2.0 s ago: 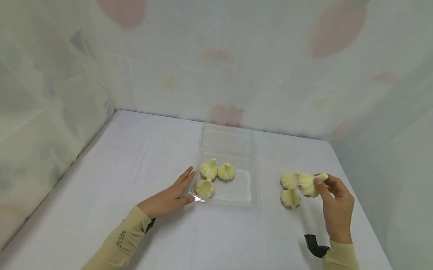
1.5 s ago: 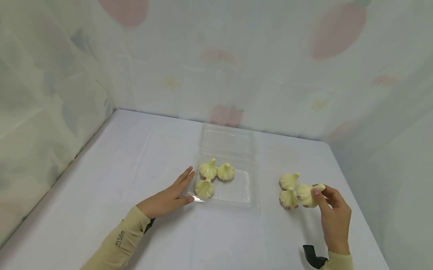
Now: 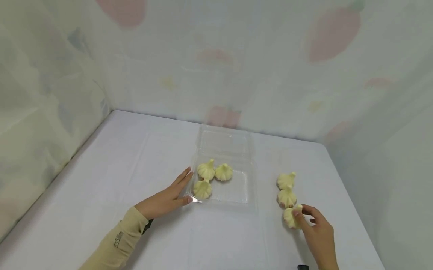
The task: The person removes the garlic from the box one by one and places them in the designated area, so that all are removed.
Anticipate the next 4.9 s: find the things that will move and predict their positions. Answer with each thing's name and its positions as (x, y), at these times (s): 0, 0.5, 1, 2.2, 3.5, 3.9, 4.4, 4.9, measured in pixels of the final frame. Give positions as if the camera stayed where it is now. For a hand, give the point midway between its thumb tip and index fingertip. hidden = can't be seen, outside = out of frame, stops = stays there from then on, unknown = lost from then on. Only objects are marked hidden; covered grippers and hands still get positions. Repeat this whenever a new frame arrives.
right hand: (293, 208) (289, 212) (288, 212) (301, 200) (274, 174) (265, 171) (250, 170) (233, 173)

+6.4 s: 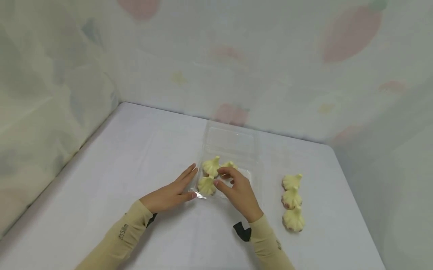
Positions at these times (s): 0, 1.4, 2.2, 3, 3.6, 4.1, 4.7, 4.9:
pale yellow garlic bulb: (207, 186) (206, 186) (207, 186) (208, 184) (213, 181) (218, 180) (222, 179) (224, 178)
right hand: (210, 177) (202, 183) (202, 183) (204, 180) (211, 176) (216, 173) (221, 170) (222, 170)

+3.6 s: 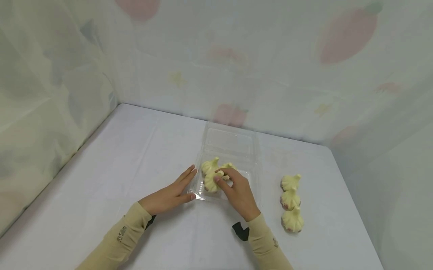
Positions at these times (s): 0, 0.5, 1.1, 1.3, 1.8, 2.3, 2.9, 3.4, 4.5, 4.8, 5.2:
pale yellow garlic bulb: (212, 182) (218, 181) (222, 180) (223, 179) (230, 176) (239, 173) (259, 165) (276, 163) (273, 170) stops
right hand: (210, 177) (215, 174) (220, 171) (222, 171) (228, 168) (239, 165) (259, 158) (279, 156) (274, 163) (273, 164) (271, 165)

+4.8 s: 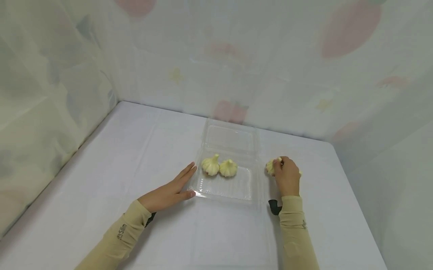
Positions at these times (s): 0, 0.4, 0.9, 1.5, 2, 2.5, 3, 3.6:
right hand: (274, 160) (271, 161) (272, 162) (270, 161) (273, 158) (277, 150) (269, 148) (269, 146)

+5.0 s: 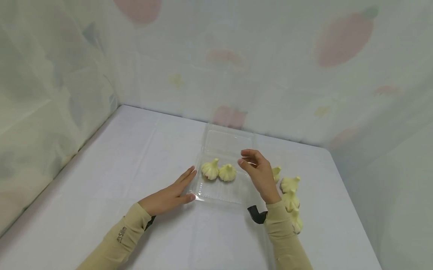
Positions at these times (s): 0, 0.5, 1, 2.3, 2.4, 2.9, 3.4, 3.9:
pale yellow garlic bulb: (227, 173) (227, 173) (227, 173) (226, 176) (228, 175) (236, 172) (252, 167) (266, 164)
right hand: (235, 157) (228, 161) (224, 167) (223, 168) (225, 168) (235, 164) (252, 159) (267, 156)

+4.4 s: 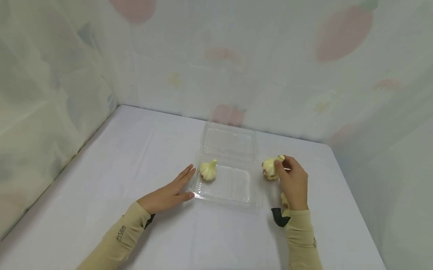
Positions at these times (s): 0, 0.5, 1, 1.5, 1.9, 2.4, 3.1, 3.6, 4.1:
pale yellow garlic bulb: (271, 167) (271, 174) (270, 179) (269, 182) (270, 184) stops
right hand: (274, 159) (275, 167) (271, 171) (270, 175) (271, 175) (269, 174) (270, 168) (269, 163) (271, 158)

